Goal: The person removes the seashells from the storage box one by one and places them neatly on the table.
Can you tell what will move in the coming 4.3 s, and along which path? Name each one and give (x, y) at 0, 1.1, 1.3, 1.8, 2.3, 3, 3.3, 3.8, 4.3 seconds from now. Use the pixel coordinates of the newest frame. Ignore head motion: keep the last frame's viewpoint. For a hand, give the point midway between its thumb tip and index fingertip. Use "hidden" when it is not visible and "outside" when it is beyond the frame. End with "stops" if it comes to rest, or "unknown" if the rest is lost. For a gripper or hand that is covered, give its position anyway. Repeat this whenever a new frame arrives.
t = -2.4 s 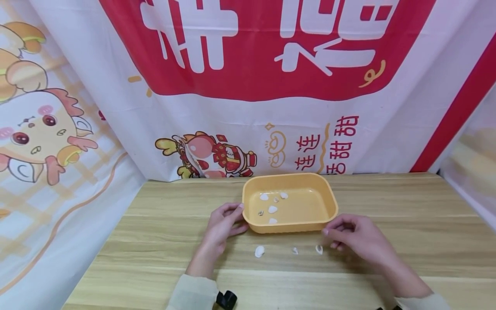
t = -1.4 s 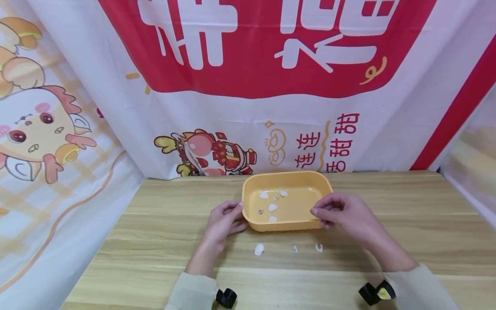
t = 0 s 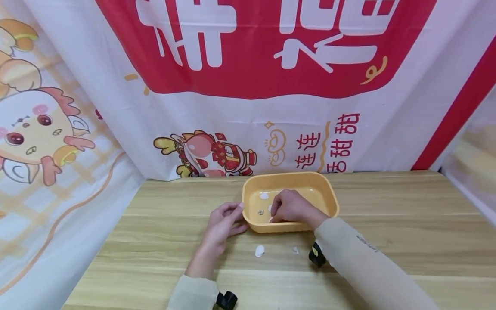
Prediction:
small white seashell: (271, 220) (272, 218) (273, 217) (274, 213) (277, 210) (288, 206) (290, 212) (275, 234) (263, 257)
right hand: (267, 218) (268, 216) (269, 216) (271, 214) (274, 208) (285, 206) (286, 211) (273, 235) (261, 256)

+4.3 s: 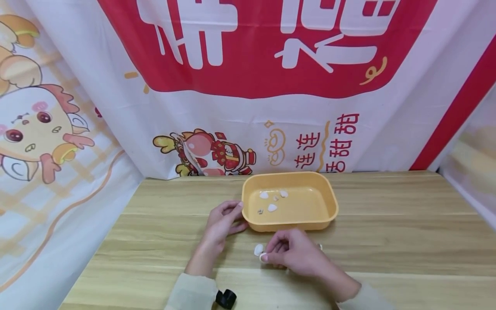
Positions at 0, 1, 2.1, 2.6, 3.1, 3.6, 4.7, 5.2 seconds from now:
small white seashell: (263, 256) (253, 278) stops
right hand: (260, 255) (249, 276) (252, 277) (254, 268) (277, 233) (287, 215) (268, 205) (267, 207)

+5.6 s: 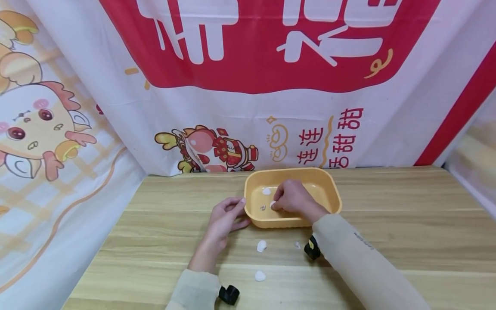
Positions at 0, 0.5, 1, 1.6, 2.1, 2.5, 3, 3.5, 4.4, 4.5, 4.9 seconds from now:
white fan-shaped seashell: (273, 204) (273, 204) (273, 204) (272, 201) (275, 185) (281, 189) (290, 207) (292, 218) (300, 258) (300, 261) (300, 265)
right hand: (269, 205) (270, 205) (270, 204) (270, 201) (272, 186) (279, 191) (286, 207) (289, 219) (296, 260) (297, 264) (296, 267)

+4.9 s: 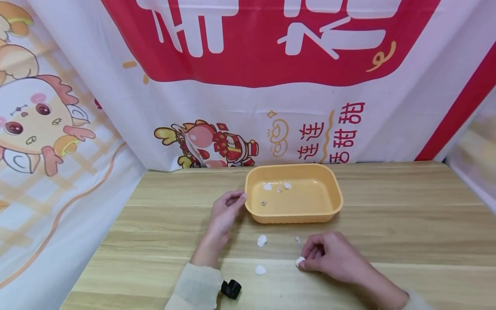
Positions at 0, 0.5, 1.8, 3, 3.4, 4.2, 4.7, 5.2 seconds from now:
right hand: (296, 262) (296, 262) (296, 262) (264, 199) (259, 203) (259, 201) (259, 200) (258, 195)

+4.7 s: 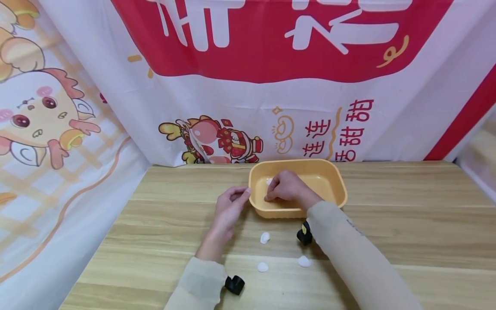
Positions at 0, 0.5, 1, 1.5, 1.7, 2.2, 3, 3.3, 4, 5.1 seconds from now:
tiny gray-brown seashell: (266, 199) (265, 194) (276, 182) (285, 195) (288, 200) (299, 217) (322, 253) (327, 257) stops
right hand: (263, 197) (262, 193) (273, 181) (283, 193) (286, 198) (296, 216) (317, 252) (321, 257) stops

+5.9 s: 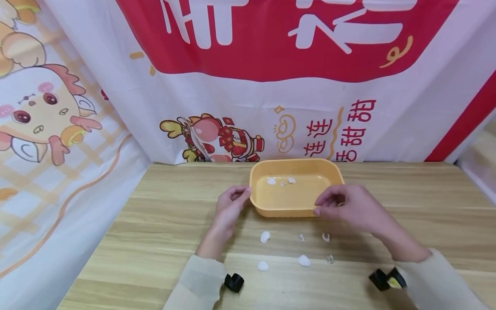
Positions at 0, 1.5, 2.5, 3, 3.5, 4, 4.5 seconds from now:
white oval seashell: (292, 180) (291, 181) (287, 176) (292, 178) (297, 189) (295, 208) (290, 235)
right hand: (311, 209) (289, 182) (286, 179) (291, 179) (297, 192) (295, 210) (289, 238)

